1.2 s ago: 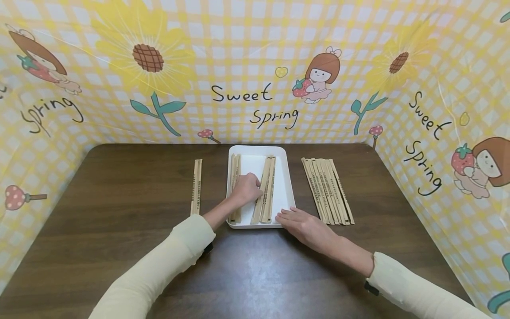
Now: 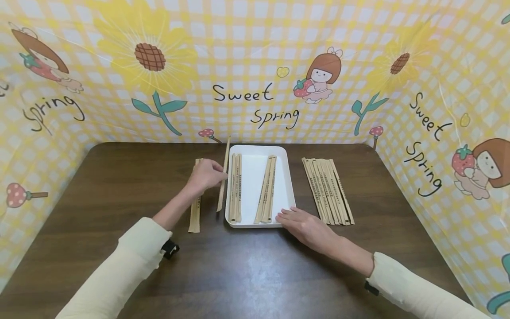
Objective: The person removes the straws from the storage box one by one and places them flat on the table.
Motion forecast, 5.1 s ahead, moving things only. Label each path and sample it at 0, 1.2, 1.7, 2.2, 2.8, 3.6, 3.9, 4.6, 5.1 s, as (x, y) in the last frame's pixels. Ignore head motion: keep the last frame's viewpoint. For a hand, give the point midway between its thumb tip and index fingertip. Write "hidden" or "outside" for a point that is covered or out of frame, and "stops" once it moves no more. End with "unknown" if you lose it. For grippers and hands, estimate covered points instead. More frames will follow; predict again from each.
paper-wrapped straw: (224, 175) (192, 192) stops
paper-wrapped straw: hidden hidden hidden hidden hidden (264, 189) (264, 189) (260, 189) (256, 182)
left hand: (217, 174) (185, 193) (185, 192) (210, 178) (242, 182) (250, 190) (251, 190) (250, 191) (248, 180)

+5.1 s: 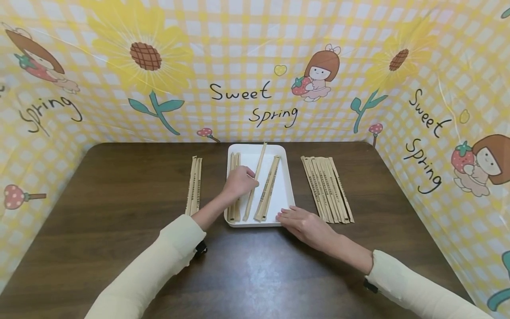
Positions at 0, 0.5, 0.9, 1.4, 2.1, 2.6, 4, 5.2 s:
paper-wrapped straw: (254, 182) (235, 171) (214, 174) (192, 186) (186, 193) stops
left hand: (247, 180) (226, 170) (206, 172) (186, 182) (179, 189) (179, 189) (251, 185) (249, 192)

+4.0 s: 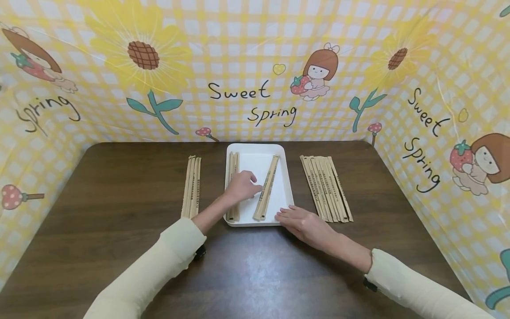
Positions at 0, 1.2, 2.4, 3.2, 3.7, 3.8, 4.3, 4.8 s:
paper-wrapped straw: (264, 187) (259, 187) (209, 177) (184, 186) (181, 190) stops
left hand: (250, 184) (248, 191) (200, 181) (177, 191) (174, 194) (174, 195) (175, 195) (188, 183)

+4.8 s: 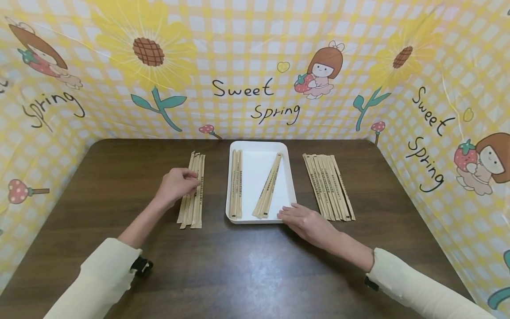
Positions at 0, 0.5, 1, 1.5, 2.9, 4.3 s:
paper-wrapped straw: hidden hidden (265, 186) (266, 185) (248, 174) (194, 179)
left hand: (191, 180) (232, 176) (249, 183) (254, 193) (237, 181) (186, 186)

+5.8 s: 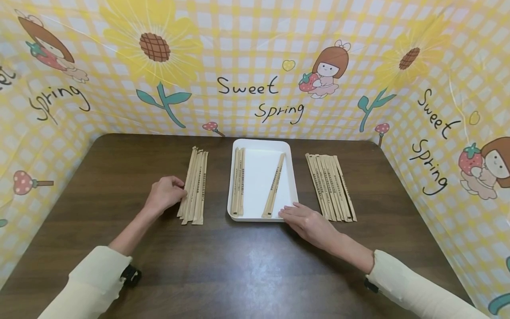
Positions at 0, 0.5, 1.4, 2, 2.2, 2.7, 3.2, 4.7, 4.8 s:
paper-wrapped straw: (273, 185) (273, 185) (273, 185) (273, 185) (273, 185) (273, 185) (271, 185) (229, 168) (226, 170)
left hand: (178, 189) (182, 181) (230, 175) (254, 186) (258, 188) (259, 195) (257, 195) (221, 173) (218, 174)

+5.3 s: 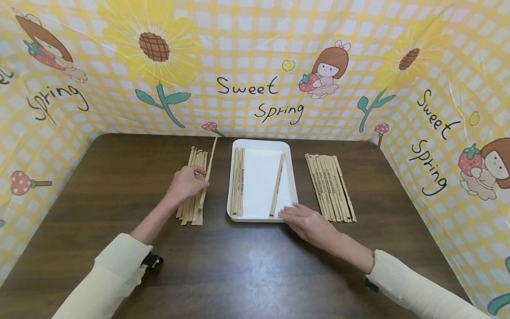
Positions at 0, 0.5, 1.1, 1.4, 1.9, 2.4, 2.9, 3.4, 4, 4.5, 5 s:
paper-wrapped straw: (208, 173) (189, 176) (183, 183) stops
left hand: (200, 179) (182, 181) (176, 186) (176, 187) (175, 188) (183, 177) (213, 173) (239, 178) (261, 185) (263, 197) (261, 198)

